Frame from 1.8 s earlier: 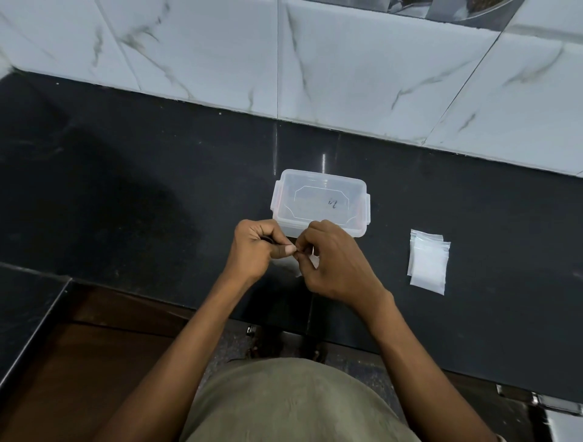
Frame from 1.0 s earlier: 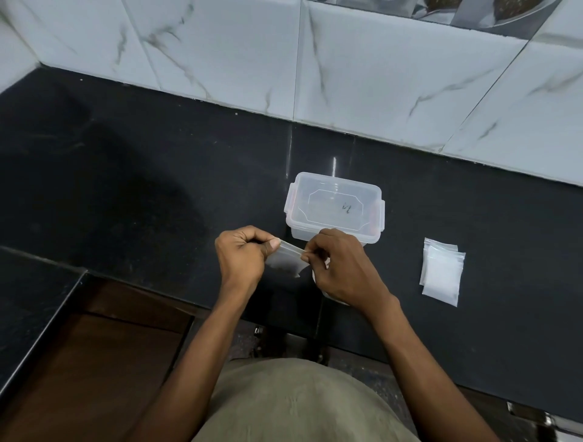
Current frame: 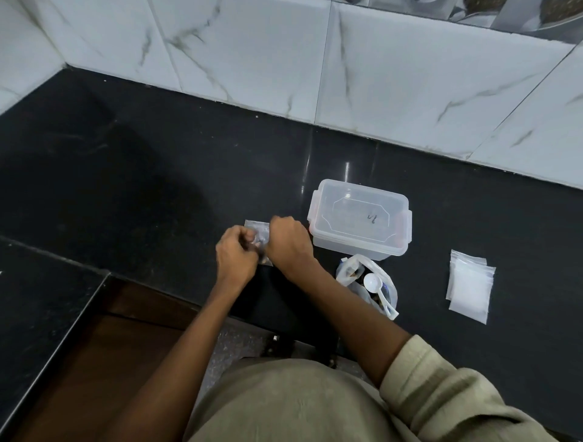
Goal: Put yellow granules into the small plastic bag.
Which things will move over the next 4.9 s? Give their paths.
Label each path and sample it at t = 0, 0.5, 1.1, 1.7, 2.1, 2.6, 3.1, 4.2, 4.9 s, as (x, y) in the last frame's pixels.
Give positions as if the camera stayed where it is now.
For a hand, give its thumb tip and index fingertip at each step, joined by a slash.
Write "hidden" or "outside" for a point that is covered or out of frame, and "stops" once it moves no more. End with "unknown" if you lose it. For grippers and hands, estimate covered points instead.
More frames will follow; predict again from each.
small clear zip bag: (472, 291) (472, 291) (474, 279) (470, 286) (462, 285) (403, 282) (387, 289) (358, 283) (366, 278)
left hand: (252, 249)/(254, 240) (289, 244)/(294, 236) (404, 290)/(412, 283) (401, 288)/(408, 281) (398, 285)/(407, 278) (401, 266)/(401, 268) (392, 277)/(390, 276) (370, 311)/(389, 292) (373, 314)/(390, 290)
right hand: (265, 239)/(273, 228) (301, 245)/(297, 242) (460, 307)/(465, 293) (474, 304)/(486, 290) (469, 294)/(478, 283) (410, 284)/(431, 271) (404, 293)/(397, 278) (370, 294)/(357, 261) (366, 287)/(364, 299)

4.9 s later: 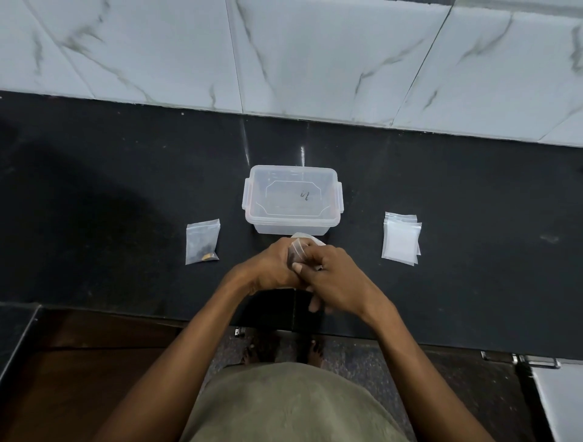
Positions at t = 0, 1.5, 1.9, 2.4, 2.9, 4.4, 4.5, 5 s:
small clear zip bag: (296, 252) (277, 254) (274, 251) (271, 247) (270, 243) (277, 247) stops
white plastic measuring spoon: hidden (317, 258) (312, 258) (310, 263) (311, 262) (326, 263) stops
large open plastic bag of granules: (310, 240) (308, 268) (306, 267) (301, 266) (301, 264) (311, 264) stops
left hand: (311, 285)/(324, 259) (294, 272)/(288, 262) (293, 260)/(291, 258) (281, 269)/(282, 247) (289, 252)/(286, 246) (301, 257)/(306, 258) (303, 259)/(308, 259) (295, 262)/(299, 259)
right hand: (298, 261)/(297, 273) (335, 275)/(333, 274) (318, 276)/(324, 282) (312, 277)/(323, 285) (315, 278)/(329, 285) (333, 283)/(343, 285) (331, 280)/(345, 285) (337, 277)/(332, 277)

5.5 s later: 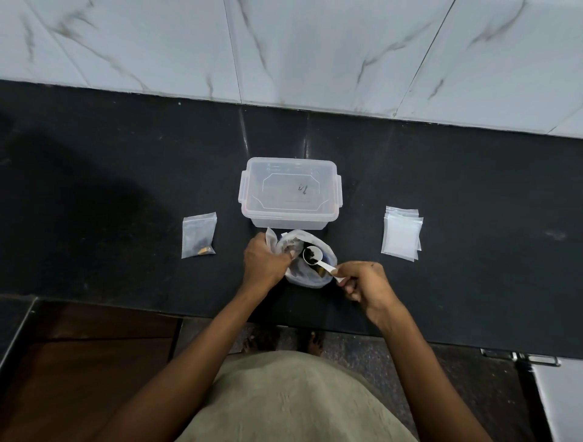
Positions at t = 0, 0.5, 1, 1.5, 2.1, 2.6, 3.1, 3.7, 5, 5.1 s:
small clear zip bag: (271, 240) (263, 242) (269, 245) (276, 251) (281, 260) (287, 269) (290, 238) (289, 234) (278, 252) (276, 255)
white plastic measuring spoon: (319, 261) (306, 241) (292, 235) (298, 233) (300, 254) (307, 246) (300, 226) (298, 221) (290, 240) (288, 243)
left hand: (293, 250)/(276, 246) (282, 240)/(273, 231) (300, 253)/(287, 226) (301, 263)/(301, 235) (302, 271)/(314, 236) (311, 278)/(320, 242) (315, 258)/(316, 206) (314, 238)/(302, 191) (276, 239)/(289, 211) (272, 242)/(282, 214)
right hand: (334, 277)/(331, 276) (325, 261)/(323, 261) (314, 253)/(311, 254) (321, 251)/(319, 250) (319, 268)/(315, 266) (324, 239)/(319, 240) (335, 238)/(320, 221) (332, 236)/(323, 220) (323, 253)/(307, 244) (319, 254)/(302, 246)

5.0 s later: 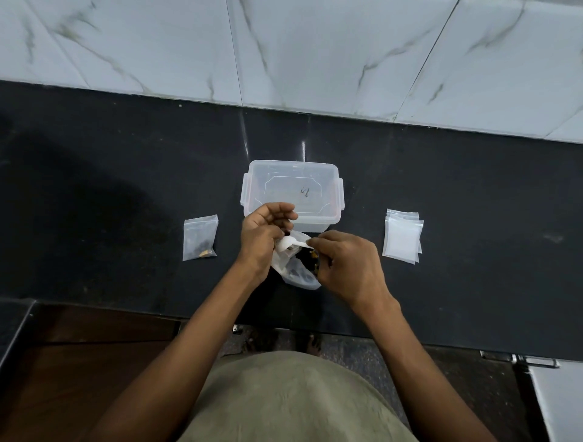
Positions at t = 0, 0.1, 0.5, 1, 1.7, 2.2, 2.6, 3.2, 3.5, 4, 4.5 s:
small clear zip bag: (281, 255) (279, 258) (262, 248) (266, 246) (257, 230) (221, 230) (256, 246) (264, 238) stops
white plastic measuring spoon: (293, 243) (291, 246) (274, 243) (278, 241) (314, 227) (301, 257) (307, 256) (310, 255) (309, 256) (311, 261) (316, 259)
large open plastic bag of granules: (302, 267) (302, 267) (302, 267) (302, 267) (302, 267) (302, 267) (302, 267) (291, 256) (294, 257) (298, 258) (298, 259)
left hand: (279, 242)/(292, 214) (275, 245)/(284, 217) (256, 232)/(245, 203) (258, 237)/(266, 217) (238, 228)/(240, 234) (207, 241)/(214, 242) (245, 248)/(250, 254) (272, 243)/(276, 248) (273, 239)/(276, 250) (271, 246)/(276, 247) (269, 246)/(277, 247)
right hand: (326, 255)/(310, 247) (322, 257)/(305, 249) (305, 252)/(296, 258) (307, 255)/(302, 256) (336, 244)/(331, 235) (315, 267)/(309, 265) (316, 277)/(324, 282) (322, 270)/(331, 279) (317, 274)/(328, 283) (328, 269)/(323, 269) (332, 267)/(329, 268)

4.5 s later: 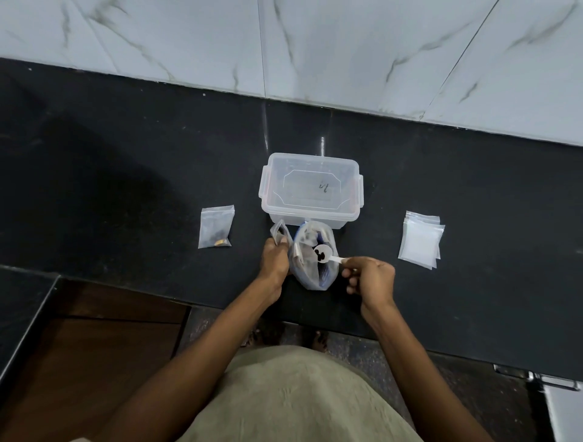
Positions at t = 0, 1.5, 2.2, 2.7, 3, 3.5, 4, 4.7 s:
small clear zip bag: (281, 233) (298, 244) (299, 248) (298, 253) (297, 249) (298, 245) (298, 253) (298, 253)
white plastic measuring spoon: (330, 257) (354, 244) (311, 249) (302, 246) (308, 242) (339, 236) (303, 246) (310, 246)
large open plastic bag of granules: (314, 255) (326, 255) stops
left hand: (283, 240)/(291, 241) (293, 247)/(292, 253) (296, 246)/(292, 243) (286, 249)/(292, 246) (286, 247)/(292, 244) (283, 250)/(291, 244) (286, 253)/(295, 245) (287, 248)/(295, 246)
right hand: (346, 266)/(342, 267) (363, 256)/(356, 258) (323, 263)/(324, 270) (326, 262)/(317, 253) (328, 263)/(321, 253) (357, 248)/(352, 250) (331, 268)/(319, 253) (331, 264)/(327, 251)

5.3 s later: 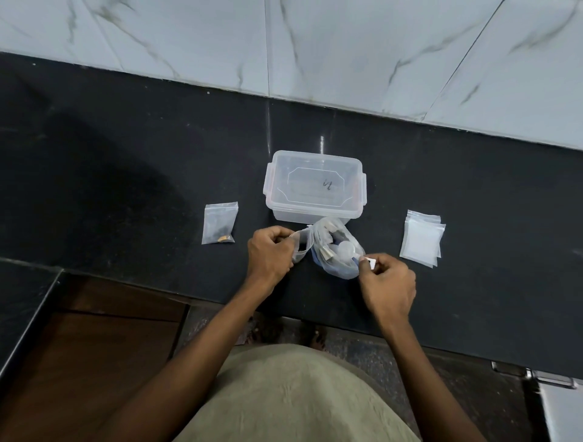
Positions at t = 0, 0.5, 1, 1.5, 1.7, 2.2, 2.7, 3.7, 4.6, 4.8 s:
small clear zip bag: (302, 244) (301, 245) (314, 253) (316, 241) (317, 239) (304, 247) (307, 250) (285, 242) (222, 240) (215, 235)
left hand: (293, 234)/(299, 241) (297, 233)/(300, 238) (305, 241)/(311, 246) (302, 257)/(303, 248) (299, 253)/(299, 248) (295, 231)/(295, 228) (299, 238)/(300, 237) (272, 231)/(276, 231) (204, 227)/(207, 231) (194, 222)/(190, 217)
right hand: (366, 259)/(362, 259) (358, 250)/(367, 251) (317, 252)/(312, 239) (334, 223)/(331, 227) (336, 221)/(333, 226) (311, 237)/(314, 232) (303, 246)/(307, 242) (294, 239)/(299, 241) (244, 231)/(245, 234) (231, 219)/(235, 223)

